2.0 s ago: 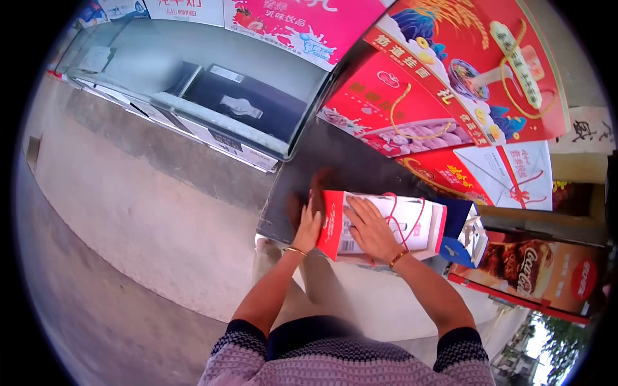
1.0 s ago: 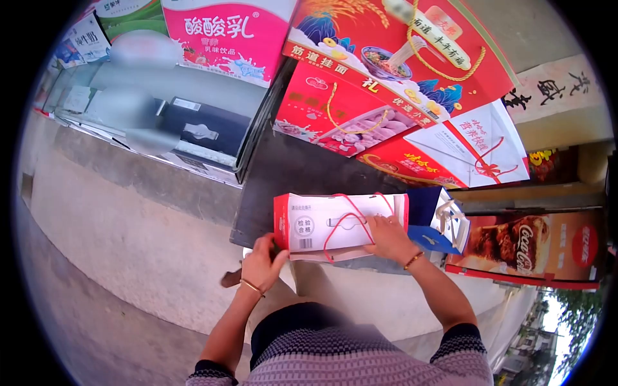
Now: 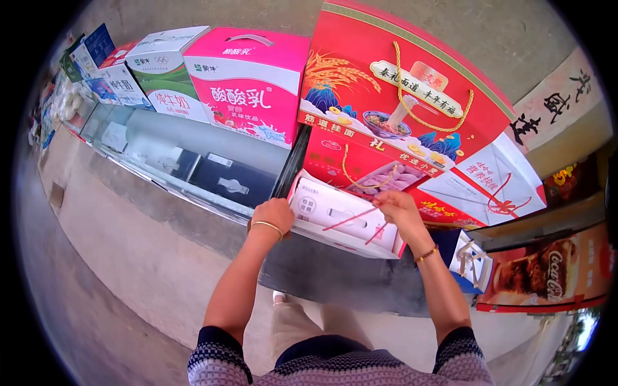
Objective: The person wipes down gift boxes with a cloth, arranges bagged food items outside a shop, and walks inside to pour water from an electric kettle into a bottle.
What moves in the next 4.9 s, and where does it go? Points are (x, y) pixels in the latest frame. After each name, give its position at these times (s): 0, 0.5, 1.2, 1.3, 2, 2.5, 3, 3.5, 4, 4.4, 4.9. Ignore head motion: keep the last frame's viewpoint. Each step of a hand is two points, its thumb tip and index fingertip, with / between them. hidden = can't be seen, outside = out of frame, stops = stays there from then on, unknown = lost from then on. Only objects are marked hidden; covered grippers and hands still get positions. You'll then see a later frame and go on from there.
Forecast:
brown cloth: (253, 226) (290, 226) (290, 232) (290, 233) (420, 293) (505, 291) (500, 282) (493, 283) (488, 279) (442, 241) (468, 264)
blue and white gift bag with tan ribbon handles: (464, 261) (464, 261) (464, 261) (464, 261) (464, 261) (463, 263) (444, 278) (444, 283) (433, 283) (437, 283) (438, 282)
left hand: (290, 209)/(281, 215) (284, 206)/(277, 214) (283, 208)/(276, 215) (284, 208)/(276, 215) (428, 287)/(432, 272) (452, 278)/(452, 272) (432, 302)/(429, 301) (443, 327)/(446, 322) (447, 238)/(438, 234) (426, 252)/(426, 247) (435, 249)/(435, 248)
right hand: (383, 206)/(378, 203) (371, 180)/(367, 177) (364, 182)/(361, 182) (364, 184)/(361, 183) (420, 294)/(419, 277) (512, 292)/(508, 284) (508, 279)/(504, 268) (496, 285)/(497, 276) (498, 279)/(496, 273) (442, 259)/(445, 248) (469, 266)/(469, 263)

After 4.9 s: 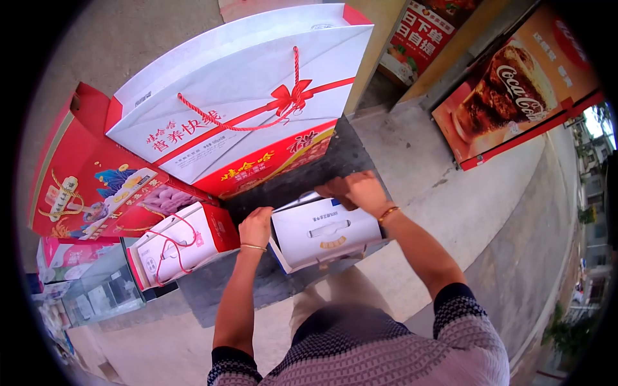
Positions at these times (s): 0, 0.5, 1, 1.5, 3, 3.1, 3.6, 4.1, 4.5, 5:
brown cloth: (338, 190) (351, 195) (391, 223) (352, 242) (308, 230) (309, 224) (373, 211) (336, 255) (374, 240) (355, 219)
left hand: (270, 214)/(271, 211) (278, 208)/(276, 208) (278, 236)/(264, 234) (282, 264)/(282, 280) (281, 267)/(279, 276) (282, 266)/(278, 273) (284, 266)/(283, 277) (319, 241)/(315, 231) (327, 237)/(320, 233) (324, 237)/(320, 234)
right hand: (342, 193)/(340, 188) (371, 187)/(374, 183) (387, 245)/(388, 233) (362, 264)/(362, 263) (301, 265)/(287, 253) (295, 258)/(283, 242) (362, 228)/(363, 216) (325, 276)/(324, 267) (380, 248)/(382, 240) (352, 234)/(347, 223)

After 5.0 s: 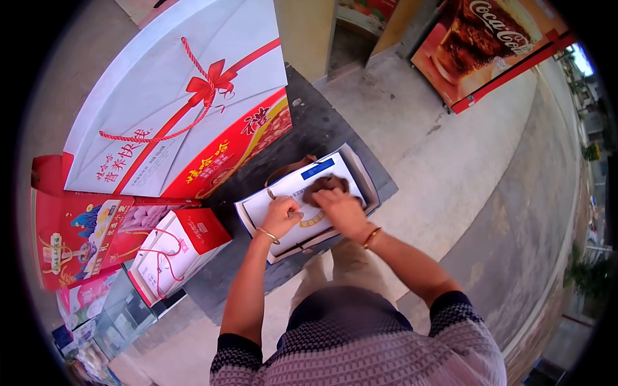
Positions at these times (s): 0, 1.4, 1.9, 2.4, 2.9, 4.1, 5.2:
brown cloth: (326, 190) (292, 206) (338, 199) (419, 215) (311, 247) (376, 183) (364, 180)
blue and white gift bag with tan ribbon handles: (306, 204) (299, 207) (300, 211) (306, 201) (314, 202) (324, 204) (314, 195)
left hand: (300, 216)/(295, 213) (274, 265)/(272, 263) (273, 265)/(270, 266) (304, 237)/(297, 232) (301, 231)/(296, 233) (329, 216)/(330, 194) (333, 214)/(328, 189)
right hand: (326, 207)/(319, 196) (264, 229)/(255, 221) (347, 218)/(341, 222) (433, 217)/(430, 198) (296, 250)/(311, 236) (374, 189)/(367, 179) (351, 181)/(347, 171)

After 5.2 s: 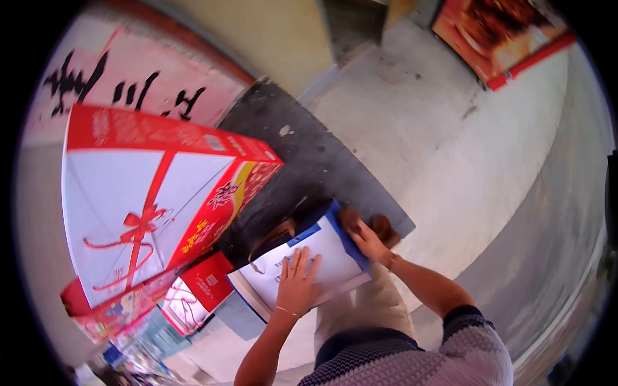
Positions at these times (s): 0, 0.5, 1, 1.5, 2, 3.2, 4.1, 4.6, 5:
brown cloth: (369, 227) (278, 227) (255, 278) (234, 255) (361, 246) (294, 239) (274, 150) (268, 116) (350, 206)
blue and white gift bag with tan ribbon handles: (301, 265) (295, 266) (310, 265) (297, 263) (292, 270) (237, 251) stops
left hand: (323, 284)/(317, 258) (324, 286)/(312, 256) (317, 277)/(315, 256) (316, 288)/(314, 270) (254, 298)/(256, 302) (205, 288)/(210, 289) unknown
right hand: (352, 231)/(350, 216) (270, 241)/(277, 239) (266, 304)/(276, 295) (241, 251)/(237, 258) (336, 236)/(358, 229) (264, 224)/(286, 219) unknown

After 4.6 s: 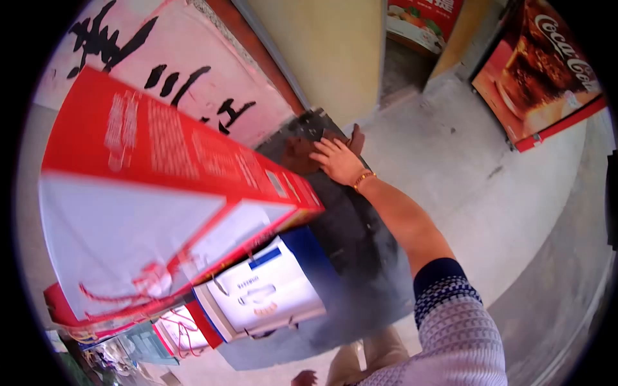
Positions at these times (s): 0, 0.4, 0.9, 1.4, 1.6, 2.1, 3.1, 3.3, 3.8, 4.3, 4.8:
brown cloth: (319, 152) (390, 267) (303, 329) (262, 346) (223, 348) outside (147, 363) (150, 365) (139, 355) (133, 355) (125, 350)
left hand: (311, 379)/(315, 378) (298, 379)/(302, 379) outside outside outside outside outside outside outside outside (173, 382)/(175, 382)
right hand: (322, 166)/(312, 154) (394, 276)/(391, 264) (309, 329)/(303, 321) (260, 349)/(253, 343) (224, 352)/(216, 347) (248, 385)/(242, 383) (153, 368)/(147, 365) (151, 365)/(145, 361) (144, 359)/(136, 352) (133, 358)/(127, 351) (122, 351)/(118, 347)

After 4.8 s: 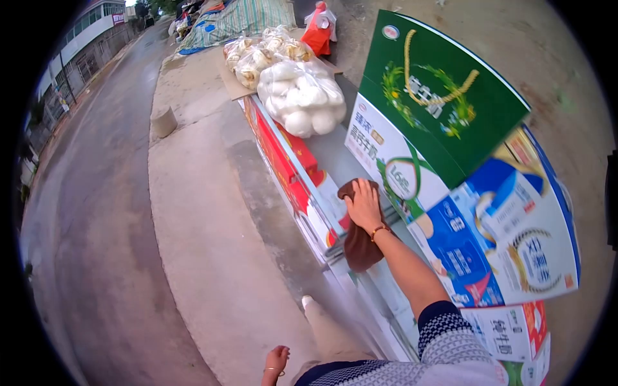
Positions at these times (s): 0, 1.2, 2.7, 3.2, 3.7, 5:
brown cloth: (360, 222) (211, 91) (240, 93) (246, 84) (270, 42) (262, 35)
clear bag of twisted steamed rolls: (297, 51) (297, 51) (297, 51) (293, 50) (292, 46) (287, 36)
left hand: (286, 349)/(287, 351) (175, 213)/(178, 217) (250, 25)/(255, 22) (299, 38)/(304, 37) (294, 38)/(293, 39) (282, 31)/(281, 33)
right hand: (348, 197)/(356, 182) (218, 87)/(214, 78) (253, 89)/(257, 89) (254, 82)/(255, 85) (270, 42)/(272, 40) (263, 37)/(270, 34)

